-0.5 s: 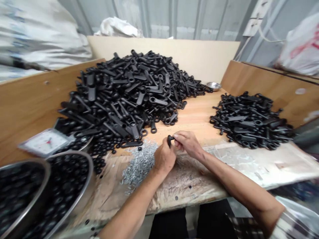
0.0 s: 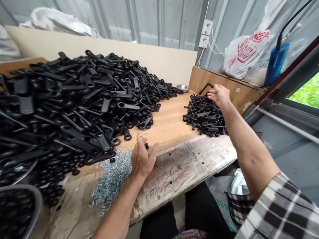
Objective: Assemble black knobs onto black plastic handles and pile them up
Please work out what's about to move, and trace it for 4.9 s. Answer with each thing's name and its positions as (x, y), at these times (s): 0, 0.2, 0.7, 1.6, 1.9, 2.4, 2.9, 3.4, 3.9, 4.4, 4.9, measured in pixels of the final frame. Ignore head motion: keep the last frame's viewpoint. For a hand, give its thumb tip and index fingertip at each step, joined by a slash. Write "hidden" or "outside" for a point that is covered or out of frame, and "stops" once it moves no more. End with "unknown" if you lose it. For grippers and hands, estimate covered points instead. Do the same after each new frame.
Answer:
black plastic handle: hidden hidden hidden hidden hidden (150, 135) (147, 143) (145, 145) (144, 144) (149, 145) (152, 145)
black round knob: hidden hidden hidden (125, 119) (159, 127) (168, 133) (161, 145) (160, 142) (158, 142) stops
left hand: (156, 145)/(145, 135) (157, 146)/(151, 139) (170, 161)/(169, 159) (114, 142)/(116, 142) (111, 143)/(102, 146) (141, 139)/(142, 141) (141, 139)/(151, 138) (155, 143)/(155, 146) (155, 144)/(156, 148) (155, 146)/(156, 147) (152, 148)/(153, 146)
right hand: (212, 88)/(211, 88) (214, 99)/(216, 97) (122, 150)/(119, 152) (123, 125)/(126, 121) (158, 130)/(158, 126) (166, 138)/(165, 135) (159, 149)/(155, 148) (159, 145)/(157, 144) (159, 145)/(157, 146) (157, 142)/(153, 142) (158, 142)/(156, 143)

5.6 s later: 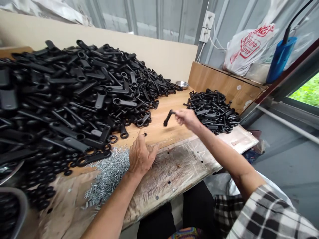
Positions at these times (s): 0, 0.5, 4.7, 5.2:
left hand: (157, 145)/(145, 133) (162, 153)/(163, 153) unknown
right hand: (176, 111)/(177, 115) (196, 111)/(197, 108) outside unknown

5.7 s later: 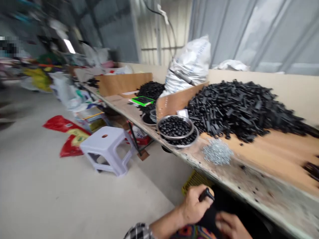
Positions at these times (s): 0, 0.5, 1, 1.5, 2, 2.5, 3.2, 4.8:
black plastic handle: (205, 195) (265, 204) (268, 220) (259, 208) (261, 212) (269, 217) hidden hidden
black round knob: hidden (307, 228) outside (274, 214) (276, 218) hidden hidden hidden
left hand: (211, 197)/(210, 201) (276, 215)/(275, 215) (275, 228)/(277, 230) (258, 213)/(262, 215) (259, 212)/(262, 211) (265, 219)/(266, 209) (227, 164)/(221, 153) (224, 132)/(223, 130)

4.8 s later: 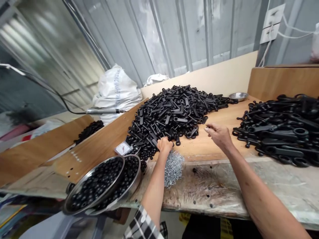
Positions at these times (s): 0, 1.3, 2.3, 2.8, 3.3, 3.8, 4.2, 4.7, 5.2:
black plastic handle: hidden hidden hidden (178, 141) (182, 141) (177, 142) (183, 141) stops
black round knob: (207, 127) hidden hidden (183, 141) (186, 138) (185, 142) (190, 143) (187, 139) hidden

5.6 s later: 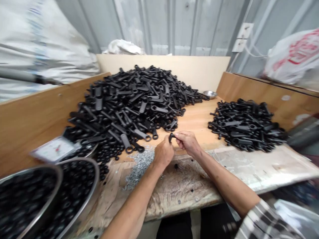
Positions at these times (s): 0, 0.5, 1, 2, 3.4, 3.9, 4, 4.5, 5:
black plastic handle: (170, 138) (228, 105) hidden hidden hidden hidden hidden hidden hidden
black plastic handle: hidden hidden hidden (158, 138) (174, 224) outside outside outside outside
black round knob: (176, 166) (176, 166) hidden hidden hidden outside outside outside outside
left hand: (169, 143)/(169, 137) (180, 144)/(173, 132) (194, 162)/(197, 159) (174, 144)/(174, 147) (188, 226)/(187, 220) outside outside outside outside
right hand: (174, 134)/(177, 140) (235, 100)/(235, 104) (184, 139)/(182, 137) unknown

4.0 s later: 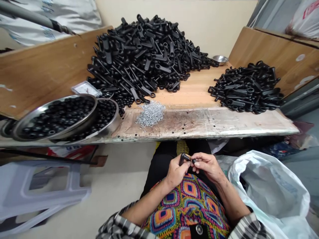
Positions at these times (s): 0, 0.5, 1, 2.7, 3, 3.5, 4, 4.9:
black plastic handle: (182, 159) (185, 158) (188, 164) (267, 63) hidden hidden hidden hidden
black round knob: (194, 161) (198, 163) (199, 165) hidden hidden hidden hidden hidden
black plastic handle: hidden hidden hidden hidden hidden (171, 87) (166, 100) (156, 131)
left hand: (189, 163)/(190, 163) (193, 162)/(193, 161) (190, 167)/(193, 164) (153, 128)/(146, 121) (155, 127)/(148, 119) (154, 128)/(152, 122) (154, 129)/(151, 122) (156, 133)/(155, 129)
right hand: (195, 165)/(192, 159) (197, 166)/(194, 161) (201, 167)/(196, 162) (279, 61)/(283, 58) (245, 89)/(249, 87) (181, 90)/(181, 86) unknown

